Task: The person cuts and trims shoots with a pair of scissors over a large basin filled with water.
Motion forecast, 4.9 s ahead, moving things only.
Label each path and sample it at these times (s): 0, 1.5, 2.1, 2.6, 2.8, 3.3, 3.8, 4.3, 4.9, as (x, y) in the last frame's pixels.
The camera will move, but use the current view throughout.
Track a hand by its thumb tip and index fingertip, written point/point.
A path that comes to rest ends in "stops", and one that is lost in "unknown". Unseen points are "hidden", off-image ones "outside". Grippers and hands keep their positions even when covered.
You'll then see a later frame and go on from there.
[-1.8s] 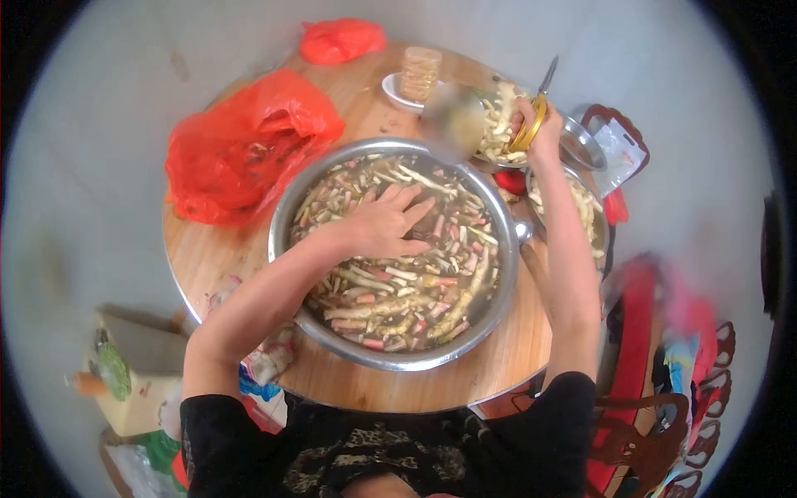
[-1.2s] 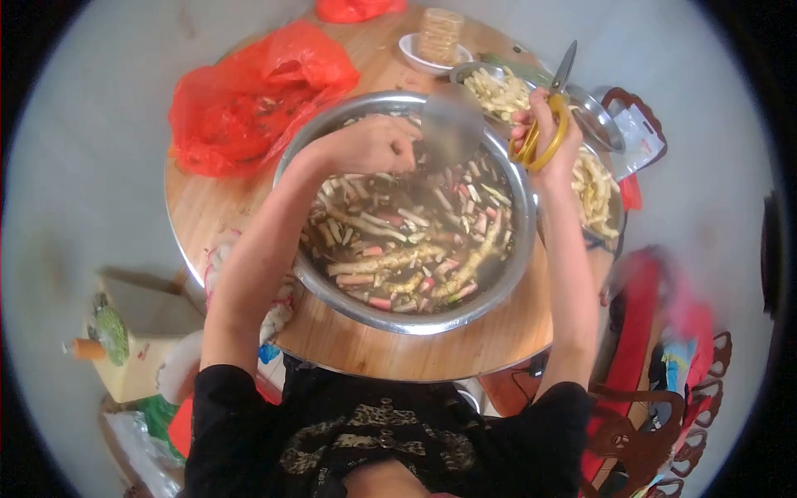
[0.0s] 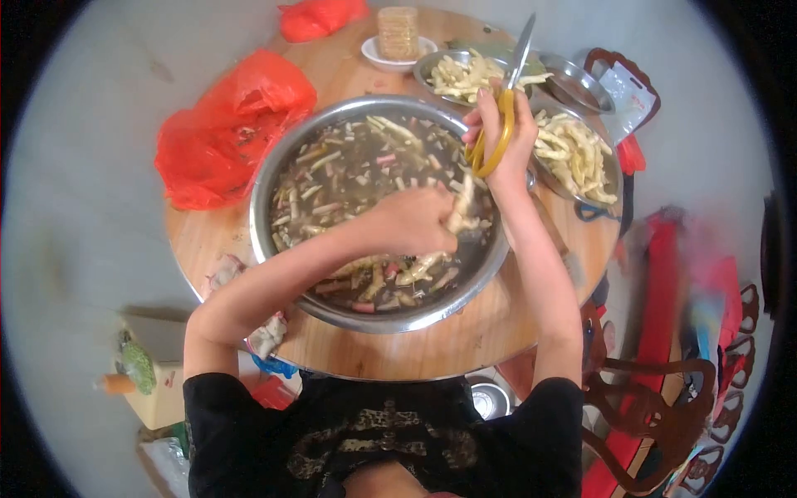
yellow-handled scissors: (506, 95) (471, 177) (465, 187) (466, 112) (453, 98) (458, 93) (458, 101) (413, 129) (414, 141)
long pale knobbly shoot with a side branch: (452, 227) (378, 152) (381, 165) (408, 147) (409, 144) (407, 142) (389, 150) (384, 135) (384, 135)
left hand: (451, 242)/(442, 221) (383, 121)/(401, 113) (385, 146)/(393, 155) (417, 159)/(415, 138) (410, 154)/(413, 131) (416, 156)/(417, 125) (396, 136)/(408, 128) (367, 117)/(379, 114) (354, 113)/(365, 114)
right hand: (484, 91)/(487, 84) (460, 187)/(454, 191) (451, 197)/(462, 219) (444, 120)/(446, 124) (427, 118)/(440, 103) (427, 129)/(450, 88) (431, 133)/(452, 97) (399, 156)/(418, 123) (403, 170)/(412, 133)

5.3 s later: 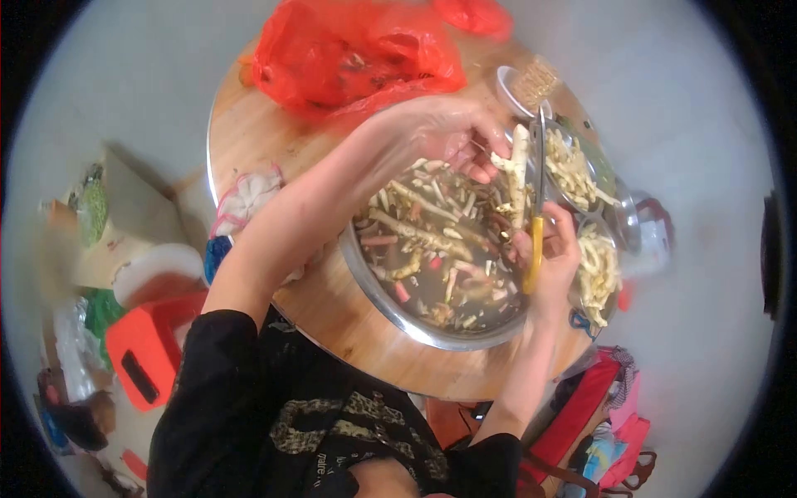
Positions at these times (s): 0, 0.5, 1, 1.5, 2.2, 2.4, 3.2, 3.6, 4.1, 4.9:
yellow-handled scissors: (538, 214) (562, 210) (558, 205) (568, 204) (548, 215) (516, 241) (534, 224) (526, 232) (515, 230) (489, 237)
long pale knobbly shoot with a side branch: (517, 182) (538, 181) (547, 172) (494, 134) (501, 148) (484, 141) (489, 146) (487, 139) (488, 129) (484, 119)
left hand: (503, 148)/(508, 153) (471, 233)/(489, 211) (539, 159)/(537, 170) (504, 107)/(512, 138) (509, 118)/(532, 142) (483, 93)/(513, 133) (483, 75)/(520, 145) (504, 117)/(519, 144) (497, 110)/(514, 127) (490, 100)/(496, 120)
right hand: (512, 232)/(536, 203) (544, 229)/(549, 200) (532, 216)/(550, 193) (550, 215)/(572, 200) (526, 235)/(549, 201) (508, 261)/(525, 219) (513, 244)/(527, 216) (515, 249)/(532, 217) (502, 249)/(520, 217) (489, 262)/(500, 217)

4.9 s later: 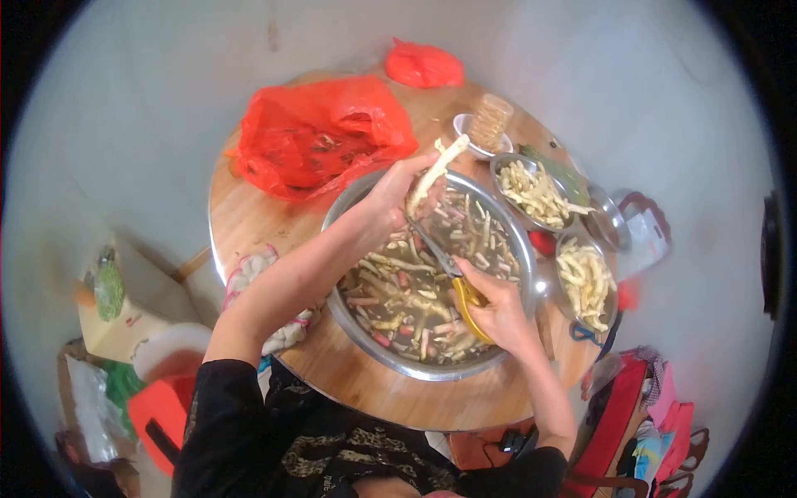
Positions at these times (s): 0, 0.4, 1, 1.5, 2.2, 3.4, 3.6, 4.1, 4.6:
yellow-handled scissors: (455, 276) (484, 248) (507, 227) (470, 261) (496, 234) (490, 253) (496, 237) stops
long pale knobbly shoot with a side branch: (432, 176) (434, 175) (438, 182) (434, 179) (443, 186) (440, 182) (447, 182) stops
left hand: (434, 158)/(442, 174) (439, 154)/(458, 172) (449, 167)/(469, 186) (445, 158)/(466, 175) (449, 161)/(454, 180) (443, 165)/(449, 174) (446, 165)/(459, 177) (450, 168)/(466, 175) (449, 164)/(466, 165)
right hand: (461, 299)/(460, 257) (478, 266)/(488, 229) (499, 248)/(505, 217) (473, 282)/(477, 245) (493, 254)/(502, 221) (480, 275)/(488, 244) (488, 255)/(501, 228) (487, 250)/(500, 225) (484, 255)/(495, 229)

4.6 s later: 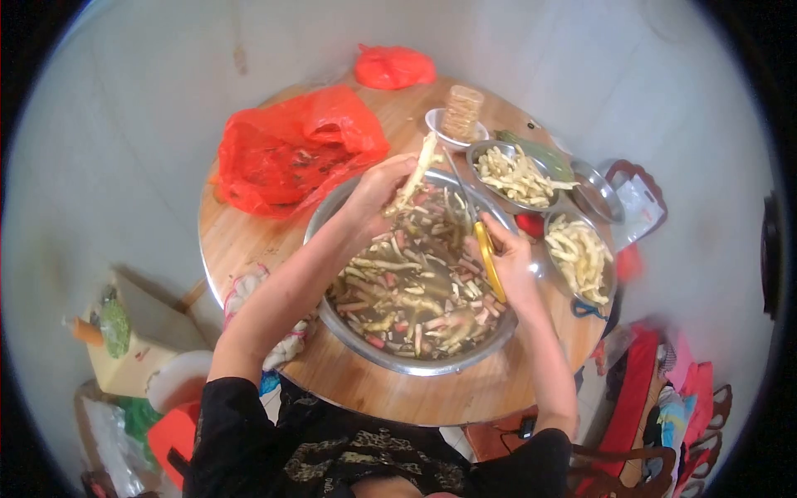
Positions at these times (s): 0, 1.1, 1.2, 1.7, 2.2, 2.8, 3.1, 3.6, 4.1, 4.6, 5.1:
yellow-handled scissors: (477, 223) (456, 240) (448, 254) (470, 247) (463, 253) (465, 257) (489, 255) (518, 261) (466, 277) (452, 266) (439, 274)
long pale knobbly shoot with a side branch: (416, 176) (405, 171) (406, 173) (417, 175) (416, 177) (410, 181) (414, 196) (421, 203) (418, 196) (407, 177) (397, 176)
left hand: (416, 161)/(434, 159) (406, 147)/(423, 144) (403, 154)/(421, 151) (416, 160)/(434, 160) (418, 164)/(436, 166) (413, 158)/(427, 169) (430, 184)/(434, 194) (435, 195)/(436, 191) (424, 176)/(436, 180) (409, 154)/(430, 160) (392, 154)/(400, 164)
right hand: (465, 245)/(474, 218) (455, 266)/(458, 227) (448, 274)/(449, 234) (466, 272)/(464, 231) (463, 275)/(458, 238) (466, 277)/(468, 239) (497, 276)/(495, 246) (517, 277)/(526, 245) (467, 296)/(469, 262) (455, 285)/(450, 245) (453, 291)/(438, 250)

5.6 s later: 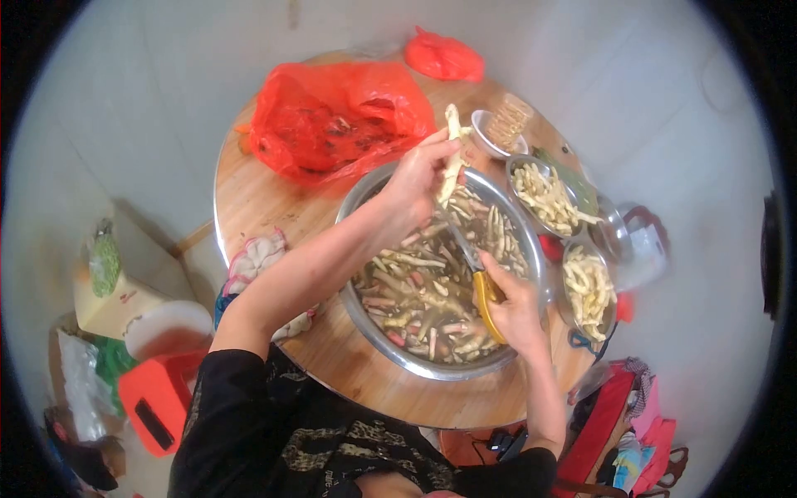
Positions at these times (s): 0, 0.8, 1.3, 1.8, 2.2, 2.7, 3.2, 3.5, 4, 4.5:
yellow-handled scissors: (478, 271) (475, 277) (496, 269) (489, 263) (490, 263) (495, 272) (485, 272) (473, 271) (471, 274) (497, 254)
long pale knobbly shoot with a side branch: (453, 157) (460, 159) (456, 160) (465, 166) (471, 172) (479, 176) (459, 171) (466, 175) (456, 162) (457, 162)
left hand: (456, 141)/(460, 129) (471, 159)/(479, 135) (462, 146)/(471, 132) (468, 149)/(480, 140) (474, 164)/(484, 154) (479, 172)/(493, 160) (461, 147)/(481, 163) (467, 155)/(482, 168) (458, 152)/(477, 156) (462, 139)/(475, 147)
right hand: (476, 293)/(478, 251) (481, 296)/(483, 256) (486, 290)/(500, 251) (476, 292)/(486, 254) (494, 279)/(496, 241) (492, 295)/(493, 260) (485, 288)/(491, 252) (480, 285)/(481, 246) (474, 290)/(476, 250) (492, 278)/(498, 235)

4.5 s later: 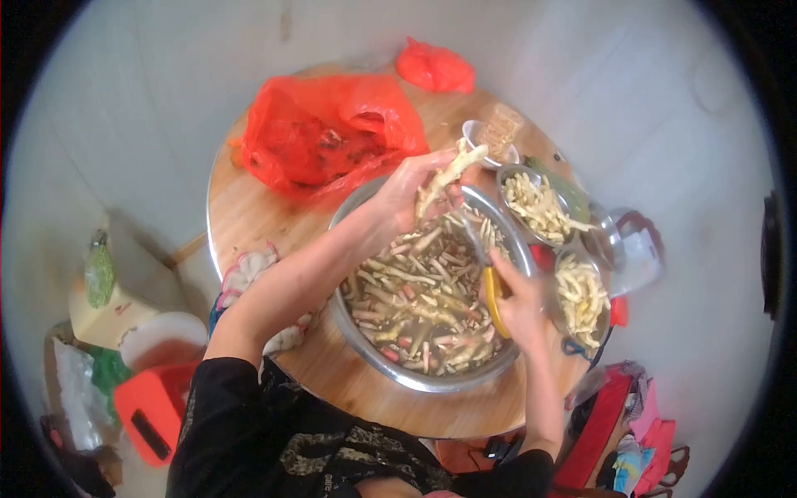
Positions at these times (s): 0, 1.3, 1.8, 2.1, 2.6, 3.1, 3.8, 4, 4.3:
yellow-handled scissors: (487, 266) (525, 271) (524, 267) (505, 274) (522, 243) (512, 265) (530, 250) (510, 250) (533, 246)
long pale knobbly shoot with a side branch: (446, 176) (455, 234) (474, 212) (475, 230) (499, 254) (491, 207) hidden hidden hidden
left hand: (451, 153)/(463, 161) (476, 233)/(468, 221) (483, 197)/(478, 194) (491, 211)/(493, 209) (512, 236)/(514, 233) (509, 184)/(504, 189) (443, 234)/(456, 210) (421, 255)/(441, 222) (442, 269)/(427, 263)
right hand: (483, 290)/(488, 248) (510, 288)/(525, 261) (509, 287)/(523, 259) (498, 292)/(510, 262) (506, 263)/(528, 232) (506, 294)/(531, 256) (516, 273)/(545, 241) (504, 268)/(527, 240) (521, 261)/(545, 240)

